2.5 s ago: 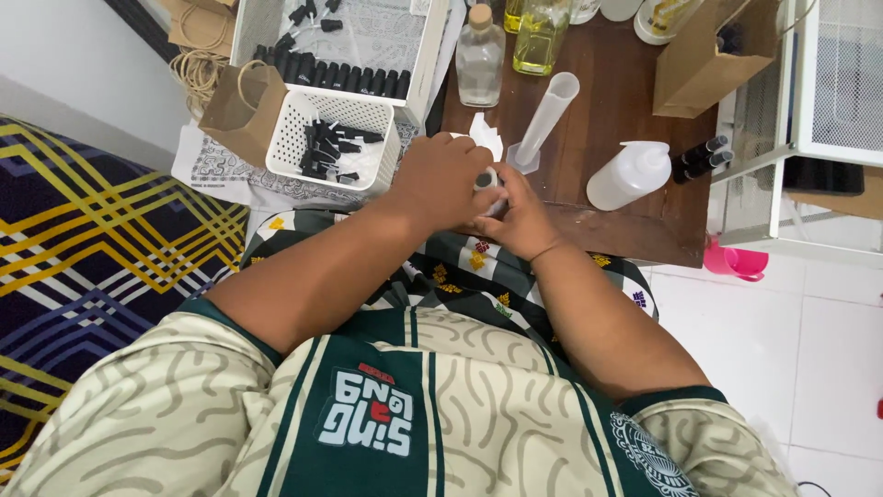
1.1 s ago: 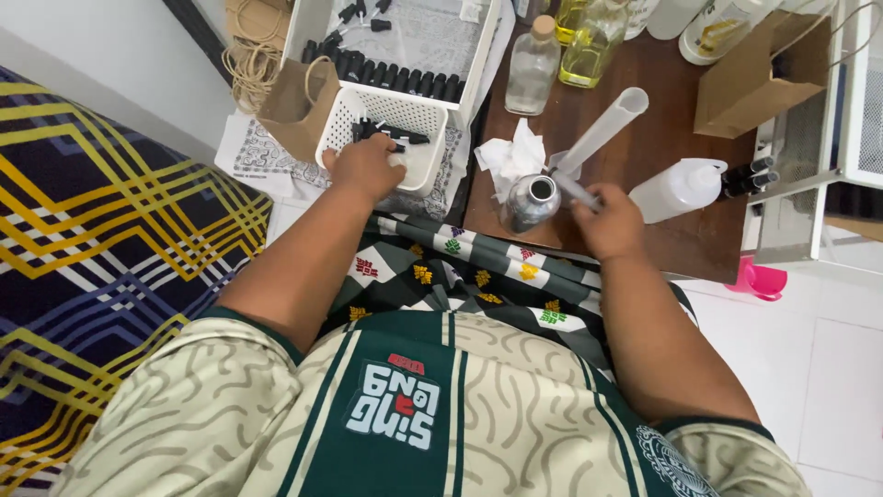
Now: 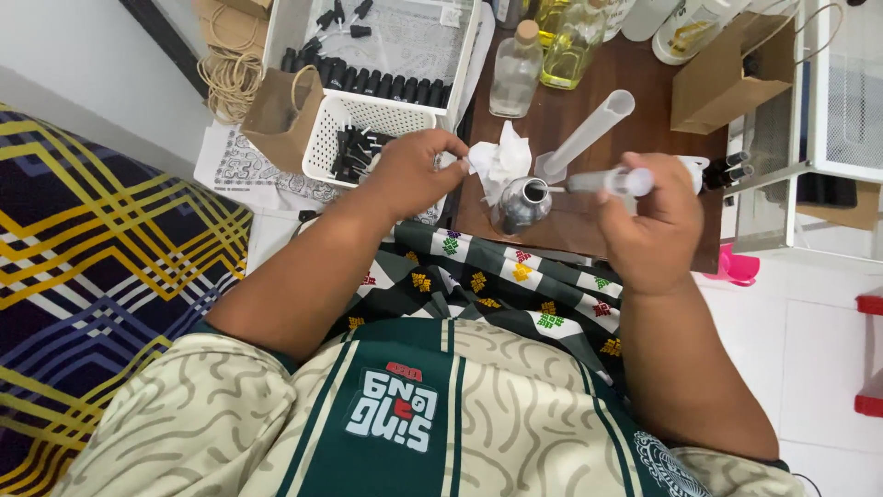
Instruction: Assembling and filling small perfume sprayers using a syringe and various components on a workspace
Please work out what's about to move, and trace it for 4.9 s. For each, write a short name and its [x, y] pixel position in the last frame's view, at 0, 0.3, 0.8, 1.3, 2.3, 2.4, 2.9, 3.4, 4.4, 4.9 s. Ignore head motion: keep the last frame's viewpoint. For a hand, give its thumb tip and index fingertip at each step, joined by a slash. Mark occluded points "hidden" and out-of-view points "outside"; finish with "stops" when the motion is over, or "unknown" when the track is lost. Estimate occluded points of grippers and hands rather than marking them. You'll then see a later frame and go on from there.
plastic syringe with tube: [604, 181] [537, 185] [530, 192] [531, 188] [523, 182] [530, 182] [613, 156] [790, 121] [757, 106] [764, 113]
left hand: [462, 167]/[466, 157] [512, 206]/[520, 171] [540, 203]/[540, 181] [550, 186]/[534, 176] [536, 190]/[537, 175] [513, 166]/[518, 140] [381, 188]/[430, 204] [380, 192]/[426, 205] [367, 191]/[416, 203] [362, 191]/[410, 202]
right hand: [605, 192]/[627, 159] [543, 192]/[550, 162] [529, 204]/[523, 187] [521, 198]/[531, 189] [520, 191]/[522, 182] [526, 189]/[528, 172] [702, 157]/[637, 143] [881, 124]/[855, 128] [818, 110]/[808, 119] [847, 127]/[829, 118]

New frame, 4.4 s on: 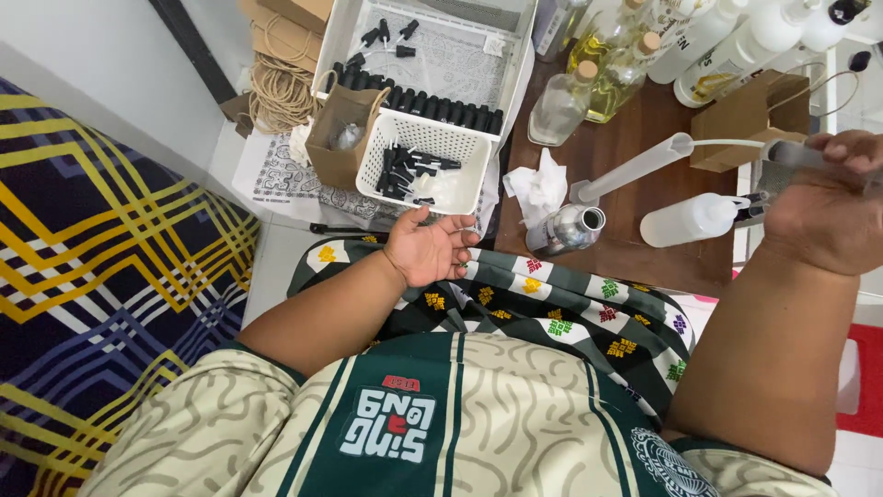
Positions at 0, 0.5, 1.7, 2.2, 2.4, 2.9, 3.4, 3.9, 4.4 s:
plastic syringe with tube: [817, 159] [824, 166] [582, 219] [580, 218] hidden hidden hidden [619, 204] [739, 209]
left hand: [426, 210]/[471, 223] [422, 210]/[465, 222] [521, 233]/[531, 228] [598, 234]/[592, 207] [595, 221]/[583, 209] [601, 220]/[585, 214] [605, 217]/[590, 213] [475, 201]/[499, 207] [427, 211]/[468, 218]
right hand: [876, 168]/[864, 174] outside [568, 219]/[575, 207] [566, 224]/[564, 211] [568, 220]/[557, 213] [551, 222]/[554, 216] [554, 222]/[558, 215] [617, 201]/[618, 181] [868, 201]/[780, 202]

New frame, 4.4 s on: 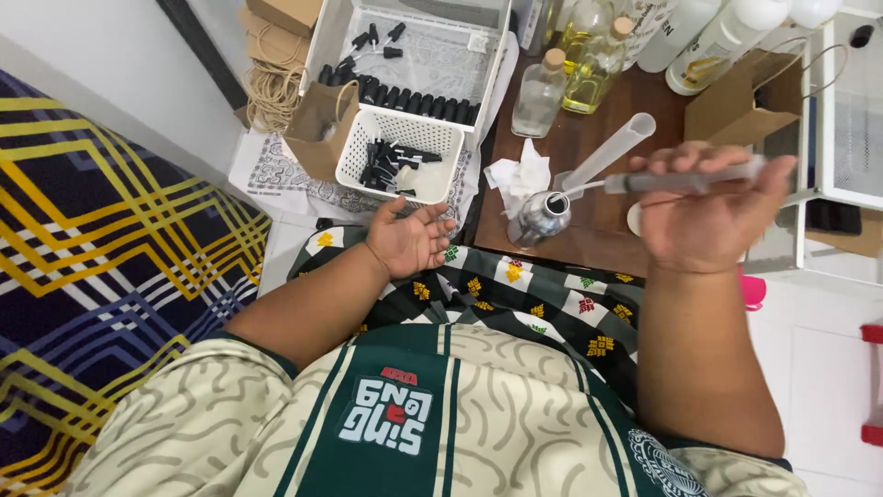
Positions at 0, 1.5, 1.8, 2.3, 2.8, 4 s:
plastic syringe with tube: [673, 179] [777, 135] [774, 135] [741, 176] [637, 189] [578, 209]
left hand: [403, 201]/[446, 208] [385, 198]/[431, 206] [382, 198]/[428, 206] [382, 198]/[417, 218] [387, 198]/[413, 223] [421, 195]/[447, 219]
right hand: [796, 164]/[710, 171] [854, 137]/[838, 151] [848, 140]/[833, 152] [819, 177]/[809, 171] [657, 183]/[667, 173] [595, 226]/[597, 225]

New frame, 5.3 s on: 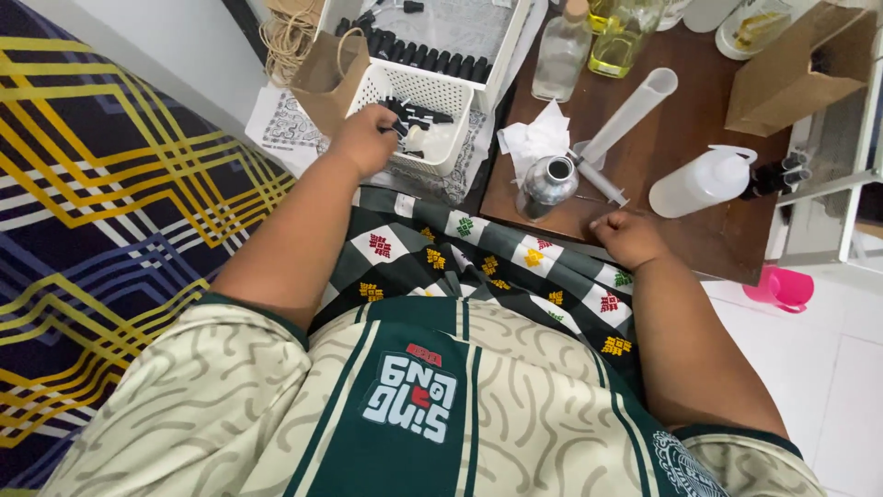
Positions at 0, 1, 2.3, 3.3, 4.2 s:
white bottle cap: [415, 137] hidden [553, 168] stops
left hand: [390, 136]/[392, 120] [417, 121]/[405, 109] [572, 184]/[576, 160] [556, 196]/[572, 162] [561, 193]/[573, 161]
right hand: [591, 224]/[595, 229] [581, 224]/[583, 225] [600, 233]/[600, 234] [553, 187]/[555, 172] [557, 183]/[554, 158]

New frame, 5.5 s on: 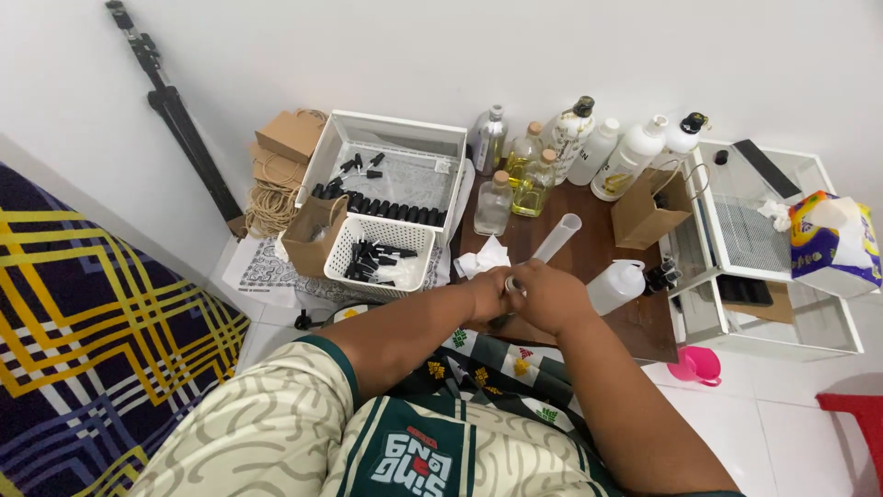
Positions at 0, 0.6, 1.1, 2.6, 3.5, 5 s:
silver aluminium bottle: [505, 309] [503, 306] [504, 308] [504, 310] [594, 216] [575, 222]
white bottle cap: [512, 284] [514, 282] [513, 284] [514, 283] [698, 173] [604, 206]
left hand: [522, 304]/[520, 272] [525, 296]/[520, 271] [517, 301]/[517, 275] [521, 303]/[523, 275] [395, 316]/[399, 314] [389, 302]/[390, 305]
right hand: [510, 290]/[513, 273] [508, 288]/[518, 279] [514, 290]/[512, 276] [514, 288]/[519, 278] [680, 188]/[682, 157] [593, 210]/[609, 205]

